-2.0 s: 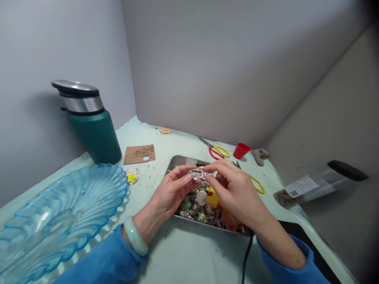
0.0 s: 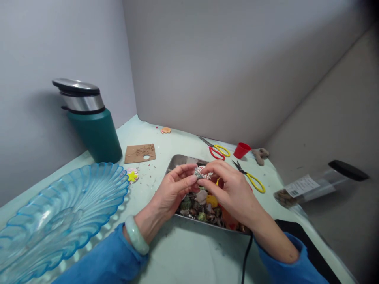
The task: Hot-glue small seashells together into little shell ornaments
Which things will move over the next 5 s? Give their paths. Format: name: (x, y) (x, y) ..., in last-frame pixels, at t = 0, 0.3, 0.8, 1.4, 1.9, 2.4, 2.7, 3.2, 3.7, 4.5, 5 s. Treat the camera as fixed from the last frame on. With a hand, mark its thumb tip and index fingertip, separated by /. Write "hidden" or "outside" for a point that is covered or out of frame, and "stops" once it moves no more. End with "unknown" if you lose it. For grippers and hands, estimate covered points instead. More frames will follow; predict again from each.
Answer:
right hand: (203, 179)/(201, 176) (202, 181)/(202, 178) (202, 179)/(204, 181) (202, 179)/(207, 184) (203, 180)/(206, 180) (208, 175)/(205, 173) (208, 175)/(206, 176) (208, 176)/(204, 176) (207, 177)/(202, 177) (206, 180)/(207, 178) (206, 177)/(203, 176)

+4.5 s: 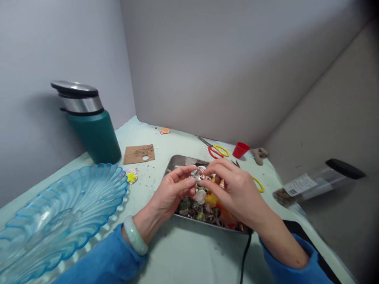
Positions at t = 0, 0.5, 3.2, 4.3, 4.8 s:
small grey-white shell ornament: (198, 176) (197, 173) (78, 193) stops
yellow hot glue gun: (212, 199) (212, 199) (212, 199) (222, 201) (223, 201)
right hand: (204, 180)/(205, 178) (204, 177)/(201, 176) (188, 176)/(186, 174) (251, 197)/(248, 191) (249, 202)/(244, 197)

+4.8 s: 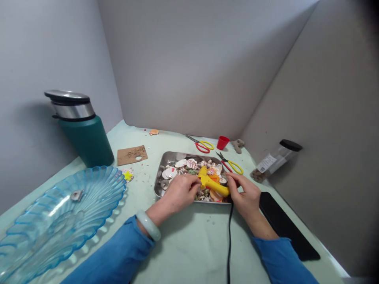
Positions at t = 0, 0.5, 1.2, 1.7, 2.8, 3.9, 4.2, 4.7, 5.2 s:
yellow hot glue gun: (210, 182) (207, 181) (212, 179) (212, 179) (201, 175) stops
left hand: (198, 185)/(202, 188) (189, 167)/(189, 168) (197, 164)/(199, 164) (185, 160)/(186, 160) (194, 164)/(192, 167) (197, 165)/(194, 164) (198, 165)/(195, 164) (202, 172)/(199, 162) (196, 164)/(195, 166)
right hand: (229, 178)/(226, 176) (211, 188)/(212, 177) (213, 187)/(214, 180) (214, 186)/(212, 180) (198, 164)/(193, 165) (196, 165)/(193, 170) (195, 163)/(193, 169) (199, 160)/(199, 170) (195, 163)/(195, 175)

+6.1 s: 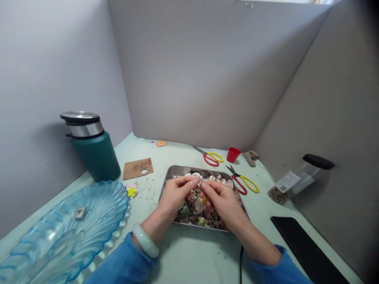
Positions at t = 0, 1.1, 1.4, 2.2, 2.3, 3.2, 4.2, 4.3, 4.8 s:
yellow hot glue gun: (205, 200) (223, 176) (226, 172) (223, 179) (224, 179) (221, 181) (223, 180) stops
left hand: (200, 179)/(200, 184) (183, 180)/(183, 184) (184, 185)/(188, 186) (198, 190)/(198, 193) (203, 194)/(202, 199) (187, 180)/(188, 183) (196, 191)/(193, 178) (195, 192)/(194, 181) (186, 190)/(189, 177)
right hand: (202, 182)/(202, 194) (223, 183)/(221, 186) (219, 185)/(218, 181) (213, 191)/(211, 185) (212, 192)/(211, 186) (211, 192)/(213, 191) (213, 190)/(215, 187) (212, 190)/(214, 187) unknown

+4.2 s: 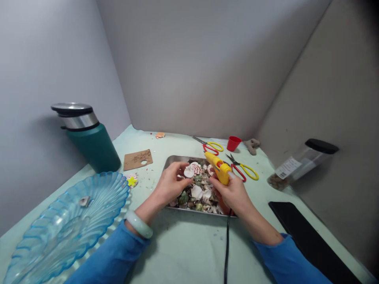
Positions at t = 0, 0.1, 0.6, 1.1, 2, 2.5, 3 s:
left hand: (193, 179)/(190, 167) (193, 180)/(192, 169) (184, 179)/(187, 166) (188, 184)/(192, 182) (191, 175)/(190, 179) (188, 189)/(192, 187) (184, 183)/(187, 185)

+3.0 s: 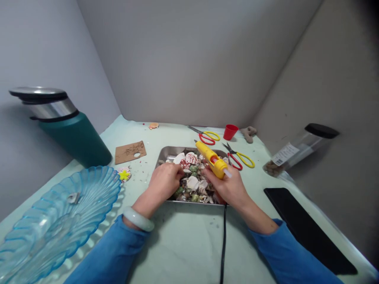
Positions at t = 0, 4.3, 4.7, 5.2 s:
yellow hot glue gun: (213, 160) (222, 153) stops
left hand: (179, 175)/(182, 176) (189, 164)/(192, 164) (188, 177)/(187, 173) (178, 178)/(178, 178)
right hand: (205, 170)/(208, 169) (211, 163)/(211, 158) stops

